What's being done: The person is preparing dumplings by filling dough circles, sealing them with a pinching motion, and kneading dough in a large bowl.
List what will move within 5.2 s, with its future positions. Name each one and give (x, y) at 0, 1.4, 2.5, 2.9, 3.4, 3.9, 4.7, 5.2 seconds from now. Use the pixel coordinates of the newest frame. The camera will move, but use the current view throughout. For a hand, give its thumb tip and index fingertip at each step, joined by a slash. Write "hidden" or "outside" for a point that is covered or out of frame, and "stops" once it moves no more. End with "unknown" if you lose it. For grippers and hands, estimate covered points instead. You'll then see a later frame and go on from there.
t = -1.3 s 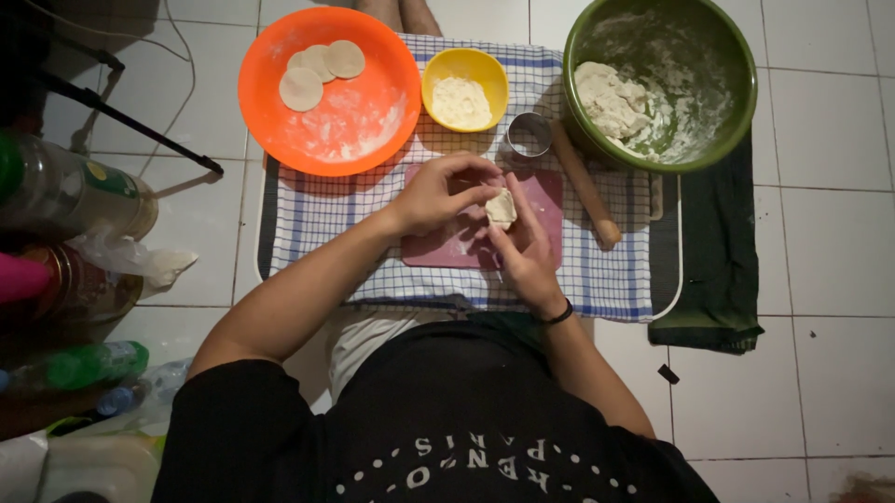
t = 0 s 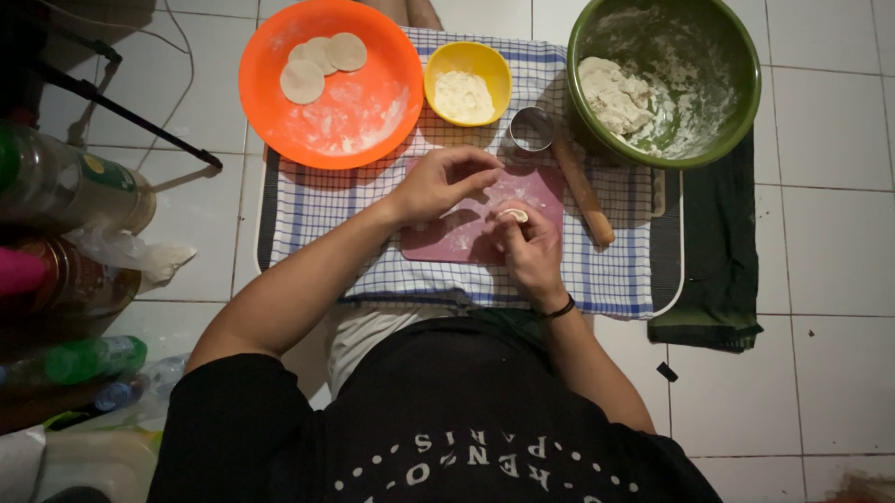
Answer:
right hand: (502, 213)/(490, 214) (498, 211)/(505, 206) (498, 213)/(495, 209) (526, 208)/(505, 210) (542, 205)/(501, 204) (524, 209)/(507, 195) (500, 208)/(512, 172) (505, 209)/(502, 181)

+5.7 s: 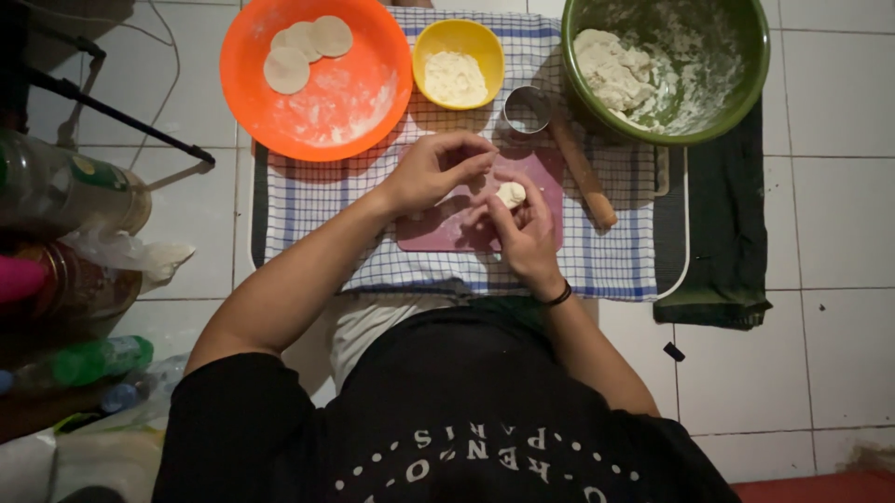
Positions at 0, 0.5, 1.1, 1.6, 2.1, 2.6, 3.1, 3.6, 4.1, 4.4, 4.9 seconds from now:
left hand: (485, 161)/(493, 152) (488, 161)/(493, 151) (487, 159)/(495, 150) (489, 161)/(495, 152) (487, 160)/(492, 151) (487, 161)/(493, 152) (485, 160)/(492, 152) (487, 155)/(494, 148) (480, 145)/(489, 138) stops
right hand: (493, 198)/(499, 170) (510, 196)/(494, 195) (501, 195)/(496, 182) (484, 206)/(490, 197) (500, 197)/(490, 193) (516, 201)/(489, 212) (502, 195)/(495, 161) (528, 177)/(504, 170) (519, 176)/(498, 169) (522, 177)/(504, 165) (516, 185)/(507, 161)

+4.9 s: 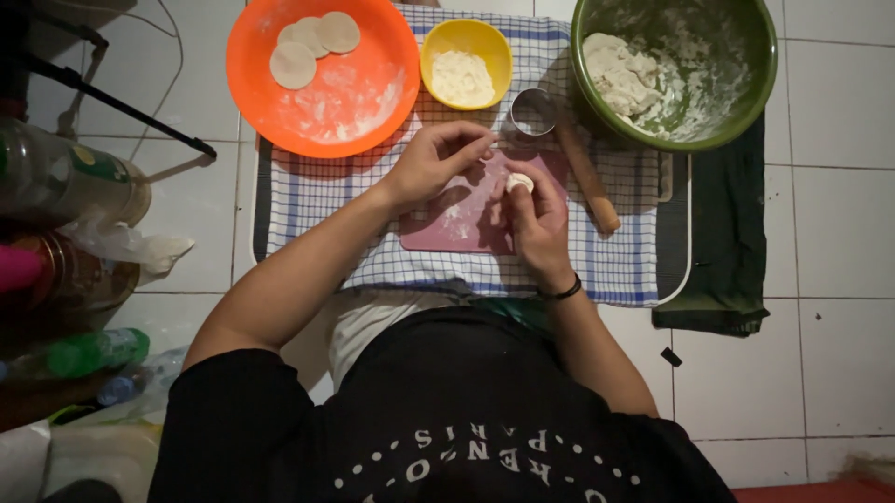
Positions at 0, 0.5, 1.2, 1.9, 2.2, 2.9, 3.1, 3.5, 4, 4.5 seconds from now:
small piece of dough: (519, 183) (512, 188) (518, 190) (525, 192) (523, 190) (525, 195) (525, 193) (526, 191) (526, 188) (529, 215)
right hand: (520, 185)/(512, 161) (520, 182)/(508, 168) (546, 180)/(528, 186) (513, 181)/(503, 164) (540, 178)/(520, 163) (543, 180)/(522, 179) (560, 181)/(526, 223) (542, 185)/(527, 228) (523, 183)/(515, 173) (553, 190)/(514, 219)

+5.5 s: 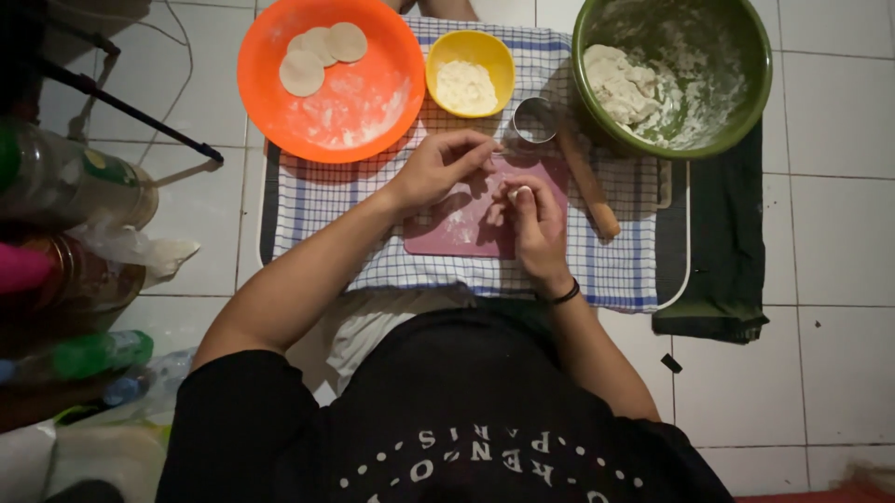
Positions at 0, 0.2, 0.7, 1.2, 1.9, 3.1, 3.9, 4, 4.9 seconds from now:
small piece of dough: (520, 194) (523, 197) (523, 203) (523, 209) (509, 198) (492, 206) hidden hidden (509, 213)
right hand: (526, 191)/(508, 183) (543, 188)/(530, 169) (548, 199)/(513, 227) (509, 200)/(516, 198) (519, 189)/(500, 184) (472, 208)/(478, 180) (493, 206)/(489, 235) (495, 205)/(489, 240) (495, 206)/(484, 208)

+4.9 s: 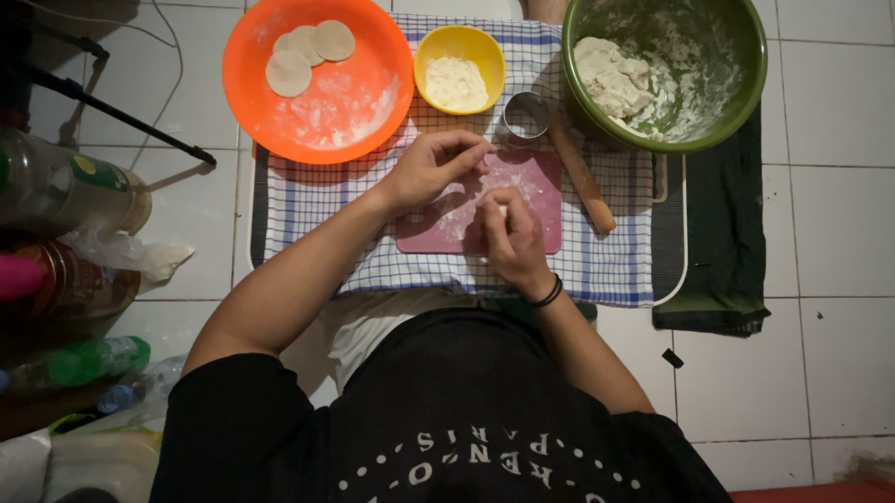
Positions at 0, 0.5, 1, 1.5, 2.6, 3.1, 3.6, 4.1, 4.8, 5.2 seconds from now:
small piece of dough: (502, 211) (486, 215) (489, 214) (493, 212) (483, 206) (493, 214) hidden hidden (480, 222) (477, 221)
right hand: (488, 204)/(477, 207) (480, 210)/(468, 202) (477, 205)/(484, 240) (467, 209)/(467, 201) (476, 208)/(465, 184) (474, 209)/(473, 205) (480, 219)/(477, 239) (480, 211)/(462, 215) (462, 220)/(459, 222) (474, 221)/(475, 248)

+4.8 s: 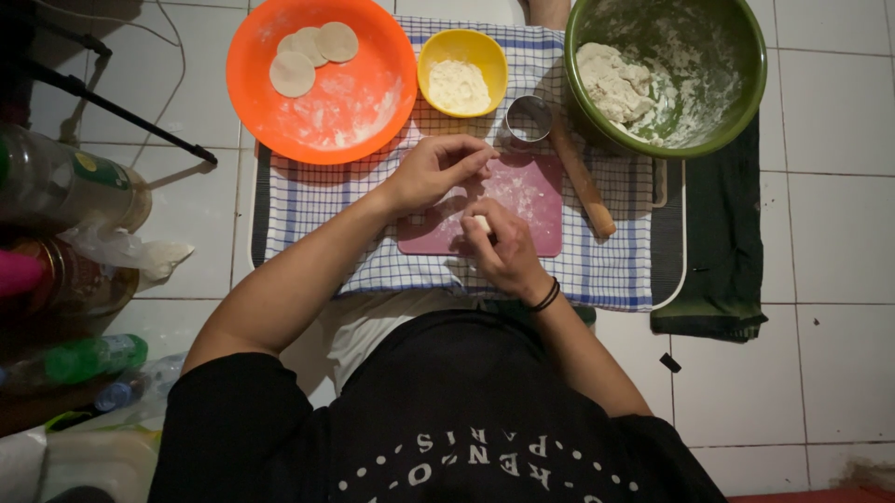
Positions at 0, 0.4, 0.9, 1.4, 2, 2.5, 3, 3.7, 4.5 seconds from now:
right hand: (463, 221)/(460, 223) (475, 222)/(475, 249) (457, 221)/(447, 200) (461, 222)/(455, 207) (455, 224)/(458, 209) (468, 224)/(466, 221) (458, 225)/(455, 220) (464, 227)/(468, 213) (470, 217)/(453, 196)

